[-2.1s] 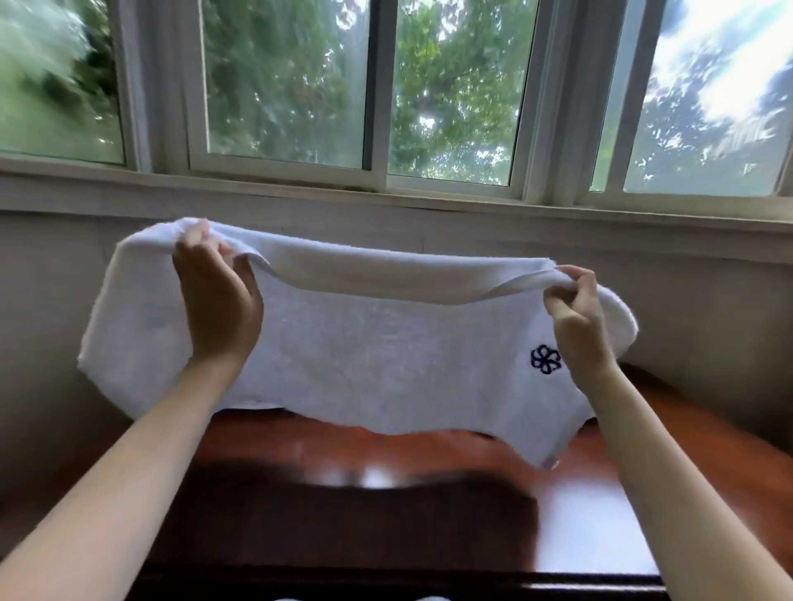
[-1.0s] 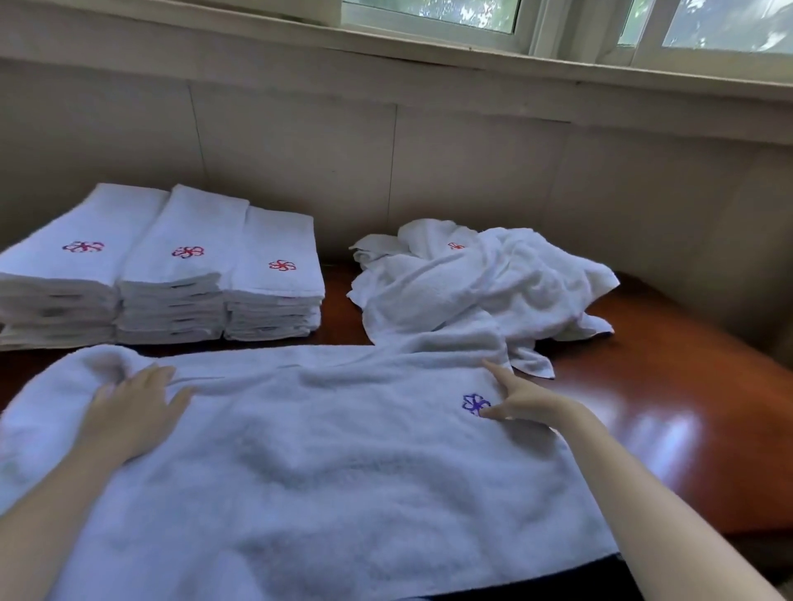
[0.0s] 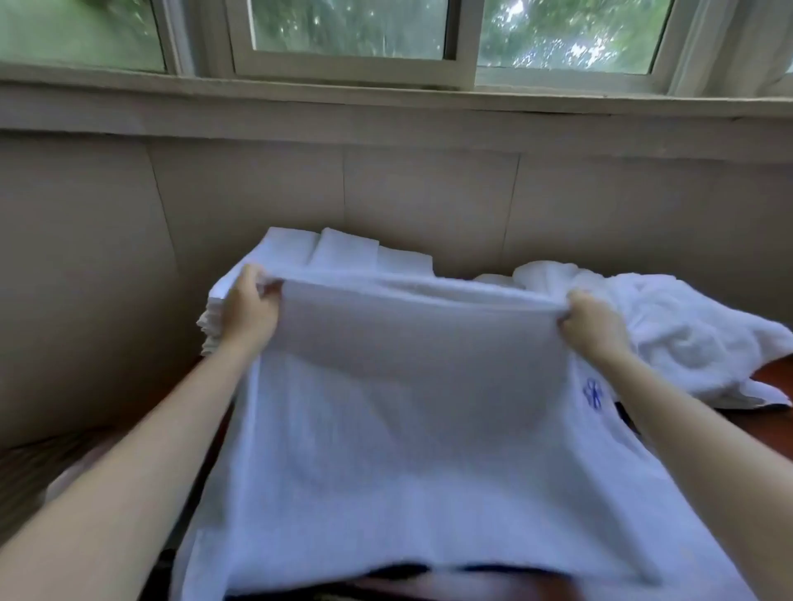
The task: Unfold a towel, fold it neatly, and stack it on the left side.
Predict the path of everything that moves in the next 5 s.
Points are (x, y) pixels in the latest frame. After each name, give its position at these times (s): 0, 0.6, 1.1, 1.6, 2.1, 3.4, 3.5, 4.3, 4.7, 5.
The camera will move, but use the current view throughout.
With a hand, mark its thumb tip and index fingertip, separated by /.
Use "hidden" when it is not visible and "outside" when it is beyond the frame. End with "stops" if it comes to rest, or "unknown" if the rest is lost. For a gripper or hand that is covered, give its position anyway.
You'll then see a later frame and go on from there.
white towel with purple flower: (415, 427) (434, 493) (420, 514) (393, 485) (411, 490) (419, 494) (413, 495) (432, 462) (434, 461) (432, 472)
left hand: (274, 278)/(267, 284) (285, 497)/(282, 486) (294, 429)/(289, 441) (269, 389)/(282, 384) (200, 458)/(213, 432) (383, 424)/(390, 420) (455, 434)/(457, 431) (522, 453)/(493, 409) (535, 474)/(511, 419) (523, 461)/(535, 441)
right hand: (572, 316)/(571, 310) (624, 492)/(598, 486) (573, 456)/(569, 463) (537, 401)/(536, 399) (548, 441)/(546, 432) (579, 475)/(580, 455) (597, 476)/(590, 464) (627, 423)/(638, 402) (663, 441)/(663, 418) (529, 417)/(532, 398)

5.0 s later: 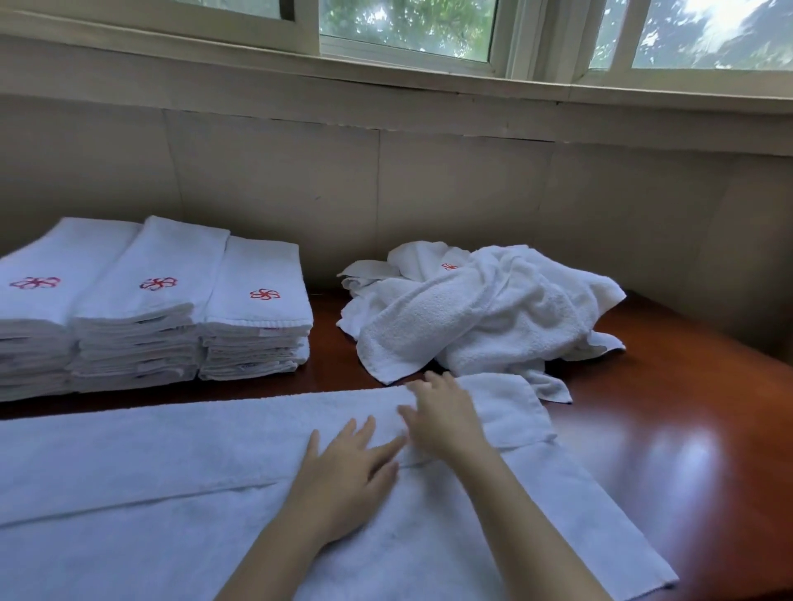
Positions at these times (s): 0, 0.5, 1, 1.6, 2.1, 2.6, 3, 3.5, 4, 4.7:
white towel with purple flower: (291, 496) (254, 510) (246, 509) (265, 499) (226, 442) (278, 445) (320, 489) (305, 478) (313, 483) (286, 477)
left hand: (395, 455)/(408, 429) (40, 463)/(0, 449) outside outside outside (268, 404)/(268, 400) (281, 431)/(288, 428) (281, 409)/(289, 412) (296, 415)/(289, 398) (339, 477)/(313, 424)
right hand: (402, 404)/(406, 382) (259, 422)/(265, 389) (236, 448)/(241, 434) outside/(135, 595) (250, 381)/(268, 373) (398, 403)/(414, 406) (569, 450)/(556, 459) (554, 421)/(561, 425) (565, 438)/(589, 443) (550, 401)/(555, 390)

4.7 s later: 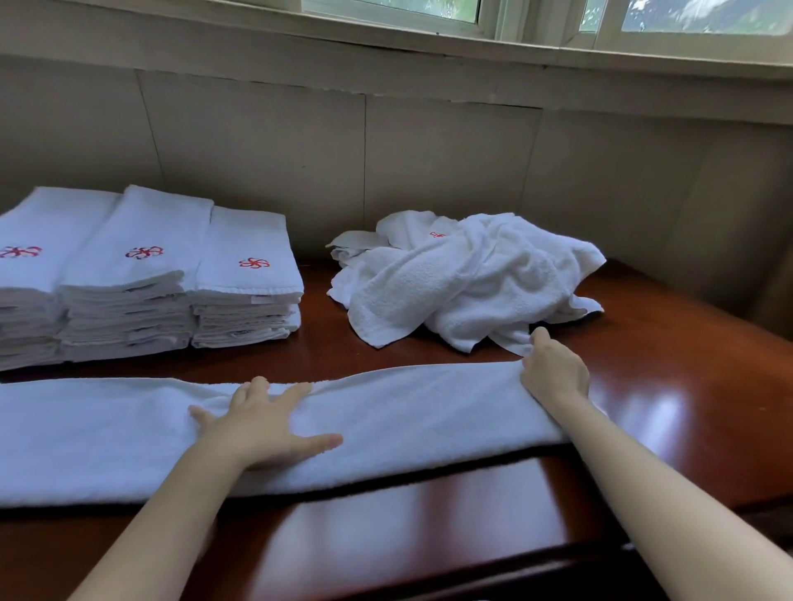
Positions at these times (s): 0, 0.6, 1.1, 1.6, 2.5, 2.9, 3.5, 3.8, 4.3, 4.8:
white towel with purple flower: (285, 434) (299, 439) (291, 435) (297, 430) (314, 429) (315, 432) (345, 406) (425, 401) (435, 405) (426, 403)
left hand: (337, 430)/(309, 385) (312, 389)/(302, 373) (321, 391)/(296, 371) (316, 418)/(297, 378) (115, 404)/(104, 379) outside (262, 347)/(270, 329) (308, 382)/(296, 365) (341, 401)/(286, 376) (332, 388)/(311, 401)
right hand: (533, 359)/(538, 349) (567, 363)/(566, 359) (407, 381)/(406, 376) (345, 408)/(381, 374) (208, 429)/(207, 398) (208, 425)/(206, 397) (399, 377)/(393, 368) (557, 330)/(560, 330) (547, 365)/(548, 356) (427, 395)/(435, 339)

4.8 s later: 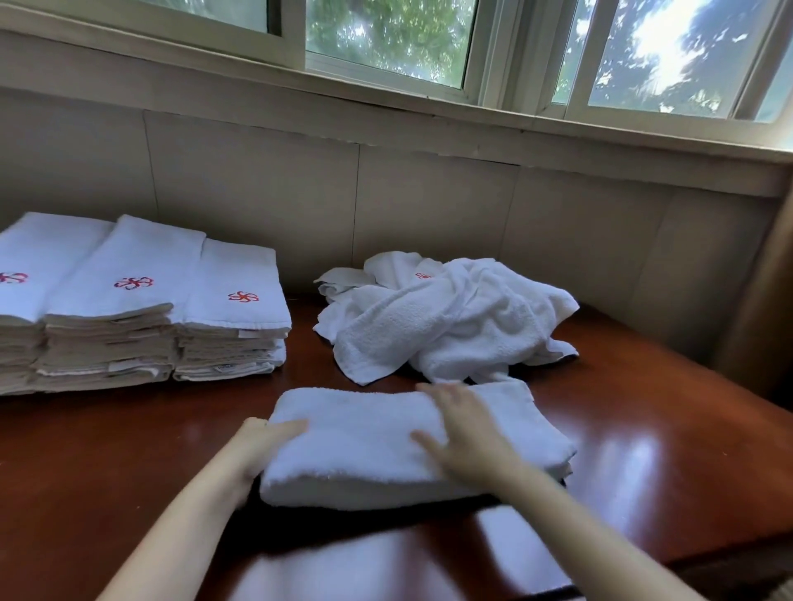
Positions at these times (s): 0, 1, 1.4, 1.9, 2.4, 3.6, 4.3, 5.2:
white towel with purple flower: (409, 444) (330, 472) (320, 470) (259, 221) (246, 275) (242, 272) stops
white towel with red flower: (421, 313) (421, 313) (421, 313) (421, 313) (421, 313) (421, 313) (437, 340) (337, 480)
left hand: (316, 426)/(293, 439) (262, 459)/(247, 456) (246, 476)/(272, 417) (209, 229)/(212, 196) (214, 284)/(201, 284) (222, 270)/(236, 270) (371, 393)/(372, 386) (286, 485)/(270, 451)
right hand: (410, 435)/(419, 379) (458, 411)/(478, 407) (376, 433)/(386, 389) (294, 186)/(305, 143) (263, 280)/(265, 285) (302, 313)/(286, 314) (440, 354)/(440, 352) (403, 500)/(402, 498)

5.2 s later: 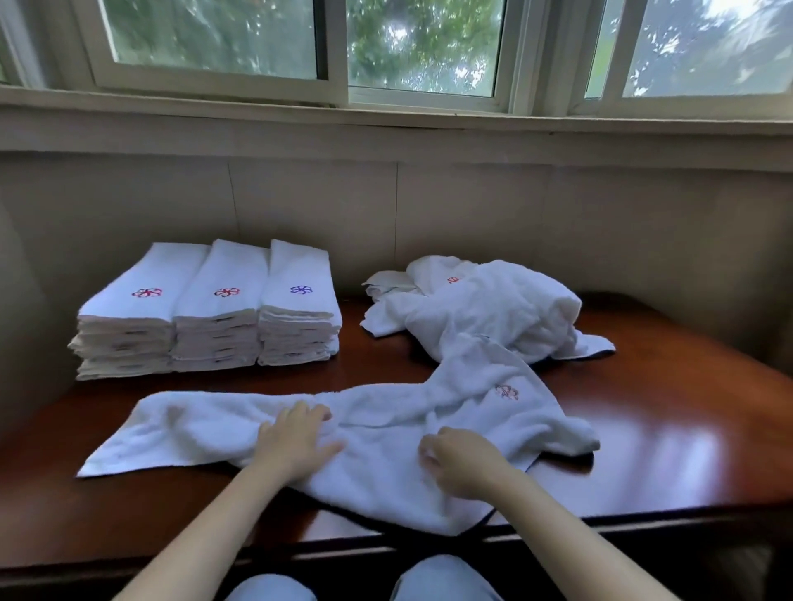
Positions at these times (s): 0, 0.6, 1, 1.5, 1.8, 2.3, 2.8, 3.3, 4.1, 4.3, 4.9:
white towel with red flower: (378, 440) (382, 473) (387, 439) (402, 438) (412, 431) (357, 443) (342, 457) (311, 423) (314, 446) (325, 451) (322, 449)
left hand: (339, 438)/(328, 414) (287, 366)/(277, 394) (268, 351)/(259, 371) (211, 420)/(195, 414) (250, 408)/(227, 409) (92, 428)/(81, 411) (168, 397)/(186, 392) (72, 350)/(78, 321) (204, 440)/(218, 415) (247, 435)/(261, 400) (350, 428)/(340, 394)
right hand: (425, 452)/(426, 453) (392, 423)/(385, 403) (410, 381)/(438, 371) (351, 417)/(344, 399) (347, 413)/(348, 396) (348, 427)/(341, 420) (406, 385)/(401, 371) (437, 322)/(438, 309) (437, 418)/(430, 409) (443, 431)/(440, 415) (512, 381)/(504, 371)

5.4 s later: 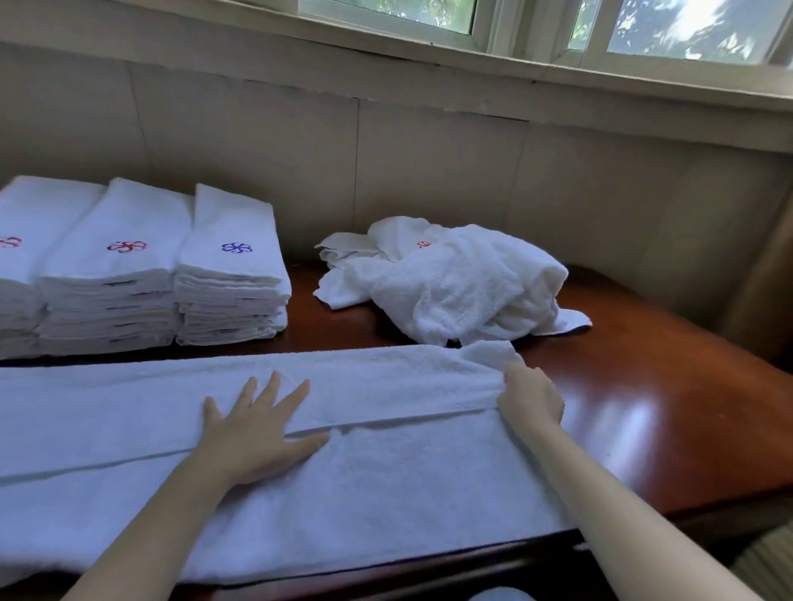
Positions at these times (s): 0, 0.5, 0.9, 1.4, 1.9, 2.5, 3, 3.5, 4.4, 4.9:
white towel with red flower: (279, 452) (263, 471) (258, 466) (288, 457) (248, 464) (262, 454) (254, 454) (277, 460) (238, 417) (245, 400)
left hand: (327, 434)/(308, 378) (318, 463)/(305, 396) (318, 434)/(301, 383) (8, 419)/outside outside (119, 375)/(110, 353) outside outside outside outside
right hand: (519, 387)/(511, 377) (510, 358)/(511, 349) (380, 372)/(384, 353) (301, 387)/(302, 381) (217, 379)/(240, 390) (188, 395)/(210, 361) (202, 391)/(213, 388) (52, 569)/(67, 520) (232, 360)/(242, 372) (254, 346)/(265, 346)

